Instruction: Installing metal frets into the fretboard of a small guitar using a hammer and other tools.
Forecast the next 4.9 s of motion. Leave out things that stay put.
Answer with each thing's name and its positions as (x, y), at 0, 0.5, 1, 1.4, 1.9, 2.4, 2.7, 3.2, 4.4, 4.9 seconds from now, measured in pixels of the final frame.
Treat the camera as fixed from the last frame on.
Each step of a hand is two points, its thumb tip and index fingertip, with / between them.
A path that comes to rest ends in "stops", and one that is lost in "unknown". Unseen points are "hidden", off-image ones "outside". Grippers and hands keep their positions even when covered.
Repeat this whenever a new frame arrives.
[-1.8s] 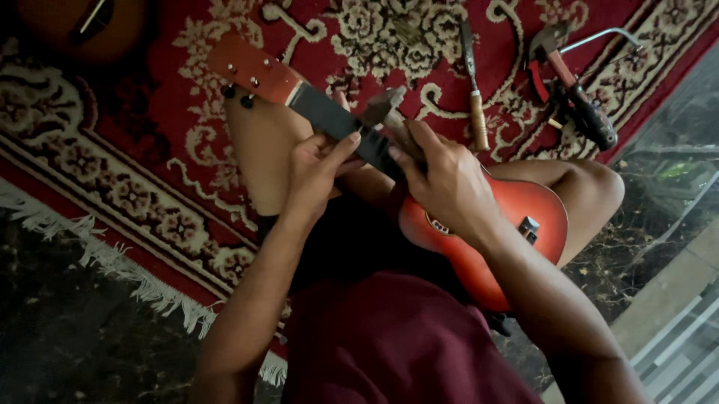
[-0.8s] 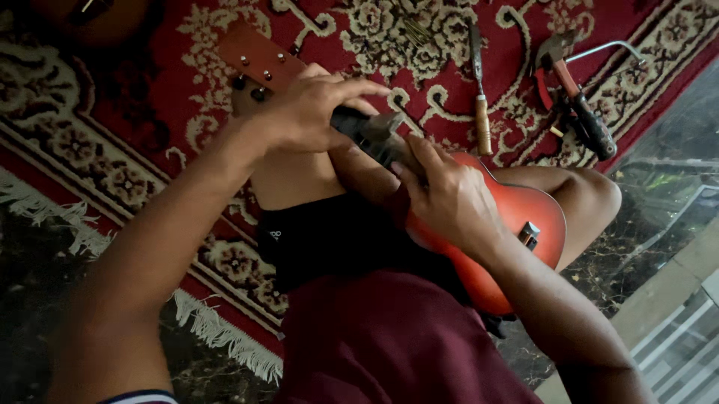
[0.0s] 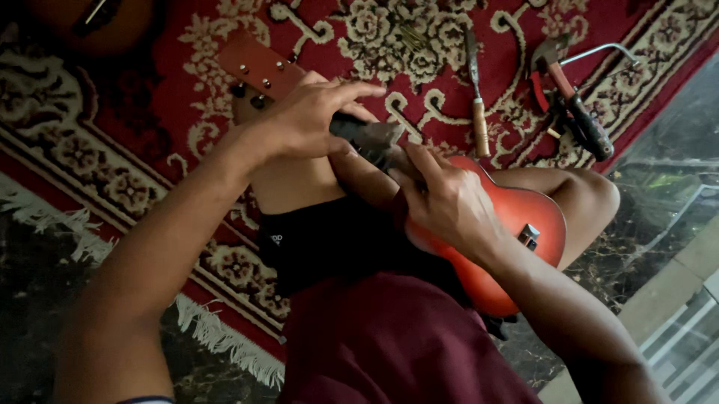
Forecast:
small red-orange guitar: (420, 185) (422, 187) (422, 187) (421, 188) (422, 185) (428, 186) (428, 182) (427, 179) (420, 165) (421, 172)
wooden-handled hammer: (404, 164) (418, 157) (424, 138) (413, 155) (395, 164) (500, 99) (501, 121) (493, 127) (502, 112) (502, 112)
thin metal fret: hidden hidden hidden hidden hidden hidden hidden hidden (330, 59) (310, 90)
left hand: (341, 144)/(384, 95) (363, 154)/(387, 85) (361, 161)/(381, 94) (356, 150)/(375, 94) (349, 121)/(380, 91) (375, 147)/(377, 113) (372, 153)/(375, 124) (362, 162)/(370, 116) (299, 89)/(295, 59) (303, 105)/(300, 71)
right hand: (400, 174)/(403, 149) (408, 167)/(420, 141) (404, 164)/(411, 139) (401, 172)/(408, 144) (392, 183)/(393, 150) (484, 112)/(493, 86) (484, 125)/(480, 113) (457, 120)/(468, 115) (335, 56)/(334, 47) (315, 78)/(321, 81)

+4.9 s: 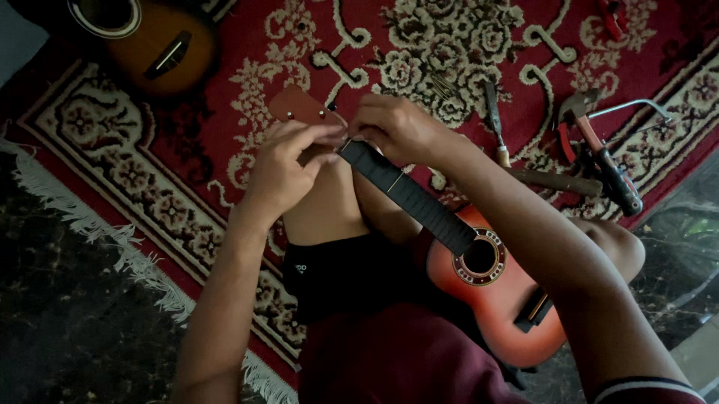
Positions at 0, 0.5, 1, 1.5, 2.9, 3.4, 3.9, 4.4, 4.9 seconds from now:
thin metal fret: (346, 144) (349, 140) (347, 143) (349, 144) (363, 154) (364, 155) (362, 153) (367, 152) (369, 151)
left hand: (339, 157)/(339, 129) (335, 152)/(350, 136) (337, 143)/(345, 117) (347, 149)/(346, 118) (358, 155)/(353, 121) (360, 161)/(353, 123) (346, 162)/(348, 164) (369, 152)/(358, 159) (373, 148)/(360, 154)
right hand: (352, 133)/(357, 135) (355, 151)/(356, 136) (344, 158)/(354, 135) (344, 160)/(357, 137) (357, 164)/(373, 146) (358, 172)/(372, 146) (358, 166)/(374, 147) (372, 165)/(381, 138) (499, 187)/(503, 160)

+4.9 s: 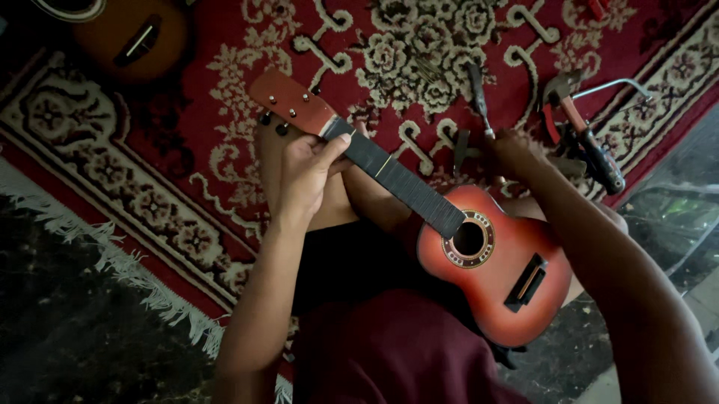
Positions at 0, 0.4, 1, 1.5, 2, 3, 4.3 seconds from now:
wooden-handled hammer: (511, 157) (498, 110) (394, 136) (393, 142) (377, 158) (375, 170) (370, 167)
left hand: (355, 131)/(342, 138) (354, 130)/(343, 137) (351, 135)/(343, 141) (330, 121)/(334, 139) (325, 120)/(335, 138) (342, 110)/(341, 120) (329, 149)/(351, 142)
right hand: (485, 171)/(487, 143) (462, 113)/(482, 108) (371, 140)/(389, 133) (370, 149)/(386, 133) (364, 163)/(383, 151) (362, 175)/(380, 159) (362, 170)/(378, 150)

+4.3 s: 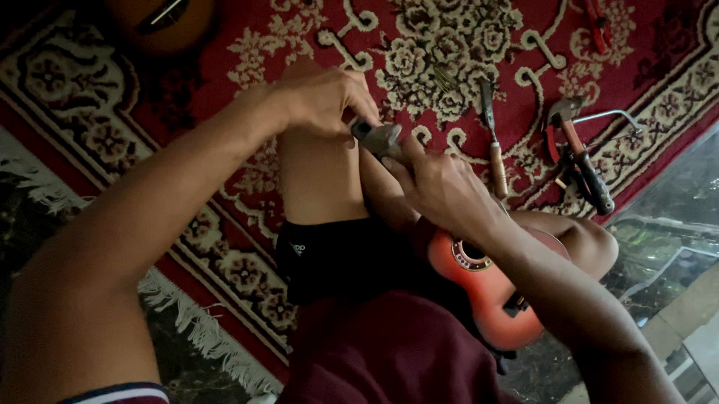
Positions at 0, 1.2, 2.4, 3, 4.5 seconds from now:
small red-orange guitar: (445, 218) (412, 192) (411, 192) (413, 190) (421, 191)
wooden-handled hammer: (404, 163) (371, 151) (357, 142) (367, 130) (412, 174)
left hand: (353, 144)/(376, 140) (302, 138)/(330, 116) (304, 131)/(332, 84) (300, 132)/(326, 78) (333, 134)/(334, 108)
right hand: (390, 166)/(405, 150) (356, 154)/(371, 141) (341, 145)/(356, 129) (346, 130)/(364, 125) (391, 196)/(416, 168)

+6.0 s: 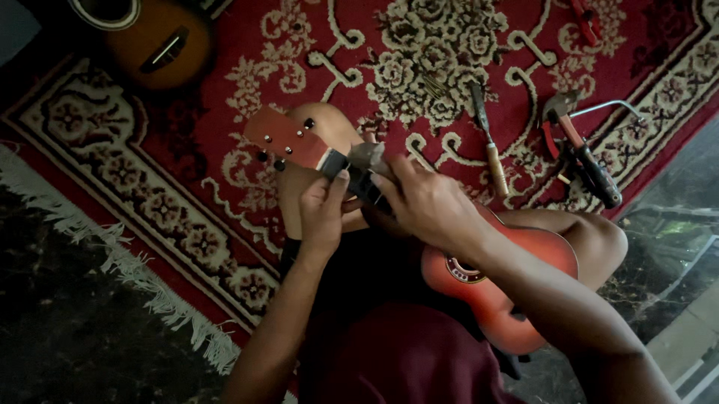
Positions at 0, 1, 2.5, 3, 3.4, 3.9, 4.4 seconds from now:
wooden-handled hammer: (393, 180) (395, 179) (464, 151) stops
left hand: (346, 174)/(351, 183) (342, 175)/(349, 180) (341, 173)/(345, 146) (344, 171)/(343, 153) (343, 183)/(338, 166) (349, 200)/(348, 188) (348, 194)/(351, 180)
right hand: (376, 188)/(390, 171) (374, 185)/(393, 177) (429, 104)/(433, 100) (431, 97)/(431, 88) (397, 96)/(402, 96) (357, 168)/(353, 180) (359, 173)/(353, 173)

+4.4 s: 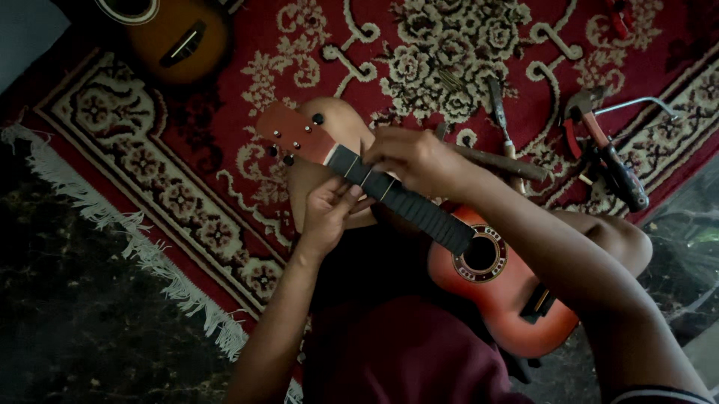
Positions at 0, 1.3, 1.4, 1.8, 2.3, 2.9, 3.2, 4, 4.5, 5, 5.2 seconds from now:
wooden-handled hammer: (485, 159) (485, 159) (485, 159) (485, 159) (485, 159) (485, 159) (485, 159) (489, 149) (463, 173) (491, 208) (486, 222)
thin metal fret: (366, 176) (415, 198) (419, 200) (424, 210) stops
left hand: (359, 189)/(363, 176) (361, 184)/(356, 196) (375, 192)/(371, 199) (424, 210)/(421, 214) (437, 211)/(428, 214) (437, 214)/(423, 221) (440, 213)/(422, 221) (434, 214)/(424, 198) (429, 220)/(422, 205) (424, 220)/(417, 207) (424, 219)/(413, 208)
right hand: (370, 169)/(364, 169) (390, 198)/(409, 172) (408, 207)/(430, 183) (411, 224)/(430, 201) (416, 227)/(434, 204) (417, 226)/(434, 203) (461, 197)/(468, 177) (476, 158)/(488, 155) (442, 208)/(454, 199) (471, 233)/(488, 221) (470, 243)/(489, 235)

